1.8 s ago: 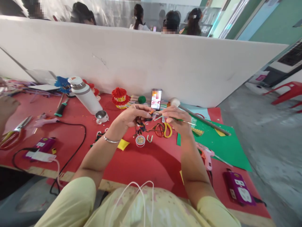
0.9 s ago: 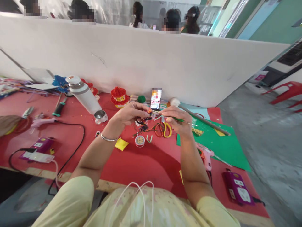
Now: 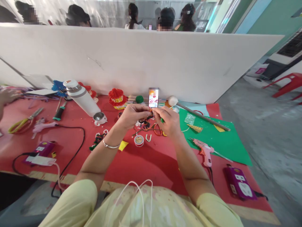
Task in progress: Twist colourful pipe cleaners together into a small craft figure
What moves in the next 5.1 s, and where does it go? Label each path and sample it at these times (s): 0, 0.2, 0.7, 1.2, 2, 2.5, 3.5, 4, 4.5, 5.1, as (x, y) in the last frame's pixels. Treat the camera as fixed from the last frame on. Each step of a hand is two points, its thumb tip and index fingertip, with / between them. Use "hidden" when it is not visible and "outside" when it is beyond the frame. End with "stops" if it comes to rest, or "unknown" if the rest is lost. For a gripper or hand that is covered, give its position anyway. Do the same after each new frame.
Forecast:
green pipe-cleaner-wrapped stick: (162, 119) (161, 120) (168, 116) (171, 112) (169, 113) (168, 113) (171, 116) (171, 112) stops
twisted multicoloured pipe cleaners: (147, 120) (147, 120) (146, 119) (145, 118) (145, 119) (145, 119) (153, 116) (155, 116) (154, 116) (149, 119)
left hand: (153, 114)/(153, 111) (153, 110)/(152, 113) (152, 110)/(151, 112) (151, 108)/(150, 111) (152, 108)/(150, 113) (151, 108)/(148, 114) (154, 108)/(153, 101) (155, 113)/(154, 104) (154, 112)/(153, 105) (152, 114)/(153, 108)
right hand: (155, 114)/(150, 110) (155, 115)/(150, 110) (161, 111)/(154, 108) (183, 110)/(165, 109) (176, 111)/(162, 110) (171, 112)/(161, 112) (159, 110)/(158, 106) (159, 109)/(156, 109) (165, 108)/(160, 106) (164, 108)/(159, 110)

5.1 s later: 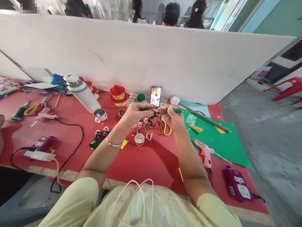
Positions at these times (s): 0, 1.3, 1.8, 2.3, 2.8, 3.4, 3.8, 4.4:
green pipe-cleaner-wrapped stick: (175, 111) (167, 100) (164, 96) stops
left hand: (156, 113)/(156, 107) (159, 106)/(155, 104) (156, 103)/(154, 102) stops
right hand: (168, 107)/(162, 109) (160, 107)/(158, 105) stops

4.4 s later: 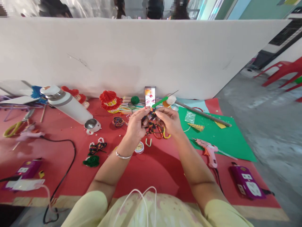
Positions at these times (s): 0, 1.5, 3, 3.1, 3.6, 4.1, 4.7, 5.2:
right hand: (155, 111)/(154, 114) (155, 112)/(156, 116) (154, 112)/(157, 108) (154, 112)/(158, 108) (154, 111)/(157, 108) stops

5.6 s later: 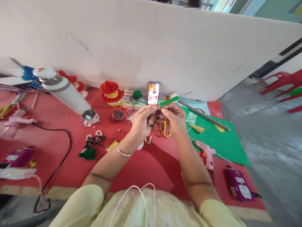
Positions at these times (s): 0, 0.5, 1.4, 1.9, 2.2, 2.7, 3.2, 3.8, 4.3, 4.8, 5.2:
green pipe-cleaner-wrapped stick: (169, 102) (171, 103) (185, 120) (178, 116) (178, 116) (179, 117) (180, 118) (179, 120) (178, 121) (177, 120) (178, 127)
twisted multicoloured pipe cleaners: (158, 117) (158, 118) (163, 118) (165, 122) (165, 123) (162, 124) (161, 124) (156, 123) (154, 129) (152, 127) (156, 122)
left hand: (158, 107)/(155, 107) (160, 107)/(157, 107) (161, 111)/(158, 100) (165, 119)/(164, 103) (164, 118)/(165, 105) (165, 119)/(165, 107) (162, 118)/(163, 107) (160, 112)/(159, 104) (160, 122)/(160, 115) (157, 119)/(158, 112) (162, 113)/(162, 103)
right hand: (161, 109)/(163, 109) (161, 108)/(164, 109) (173, 110)/(167, 109) (178, 111)/(172, 113) (181, 112)/(172, 113) (182, 113)/(171, 115) (181, 115)/(172, 117) (165, 122)/(164, 116) (179, 117)/(169, 119) (177, 117)/(169, 117) (165, 120)/(159, 113)

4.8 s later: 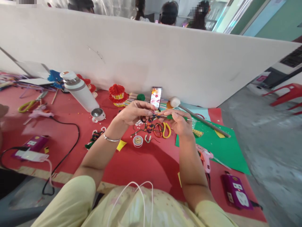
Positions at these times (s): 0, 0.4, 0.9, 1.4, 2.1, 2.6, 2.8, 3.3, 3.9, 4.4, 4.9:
green pipe-cleaner-wrapped stick: (171, 117) (171, 122) (167, 126) (173, 119) (176, 124) (177, 125) (177, 126) (174, 123) (171, 117) stops
twisted multicoloured pipe cleaners: (150, 122) (153, 118) (154, 118) (153, 117) (144, 119) (142, 122) (142, 122) (153, 123) (154, 117) (154, 118) (149, 122)
left hand: (154, 115)/(155, 110) (158, 110)/(159, 102) (159, 108)/(156, 101) (153, 108)/(152, 103) (149, 111)/(152, 105) (152, 113)/(153, 106) (151, 113)/(153, 107) (158, 117)/(159, 110) (158, 110)/(155, 103) (156, 113)/(157, 109) (155, 114)/(156, 110)
right hand: (171, 114)/(164, 115) (161, 116)/(156, 110) (160, 118)/(158, 109) (166, 116)/(161, 110) (162, 120)/(157, 115) (164, 120)/(159, 115) (163, 121)/(158, 117) (162, 118)/(157, 113) (159, 116)/(156, 109) (171, 109)/(164, 111) (172, 112)/(165, 114)

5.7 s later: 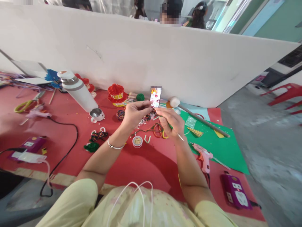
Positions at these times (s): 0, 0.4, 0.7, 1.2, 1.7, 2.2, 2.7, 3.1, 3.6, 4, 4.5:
green pipe-cleaner-wrapped stick: (171, 127) (174, 125) (176, 123) (171, 116) (173, 122) (172, 122) (176, 122) (178, 122) (178, 124) (178, 128) (180, 120)
twisted multicoloured pipe cleaners: (150, 117) (150, 118) (147, 119) (153, 124) (155, 123) (157, 121) (157, 121) (151, 122) (147, 125) (146, 125) (156, 120)
left hand: (155, 108)/(153, 103) (155, 109)/(153, 106) (154, 112)/(154, 108) (158, 115)/(157, 110) (157, 112)/(156, 105) (160, 110)/(159, 106) (161, 113)/(158, 106) (155, 113)/(155, 109) (153, 117)/(155, 114) (152, 118)/(155, 113) (158, 115)/(157, 109)
right hand: (159, 119)/(155, 112) (155, 123)/(154, 114) (163, 119)/(158, 114) (172, 116)/(162, 112) (161, 116)/(161, 114) (161, 116)/(160, 113) (163, 117)/(163, 113) (163, 120)/(163, 115) (164, 123)/(163, 120) (162, 125)/(160, 123) (165, 115)/(165, 114)

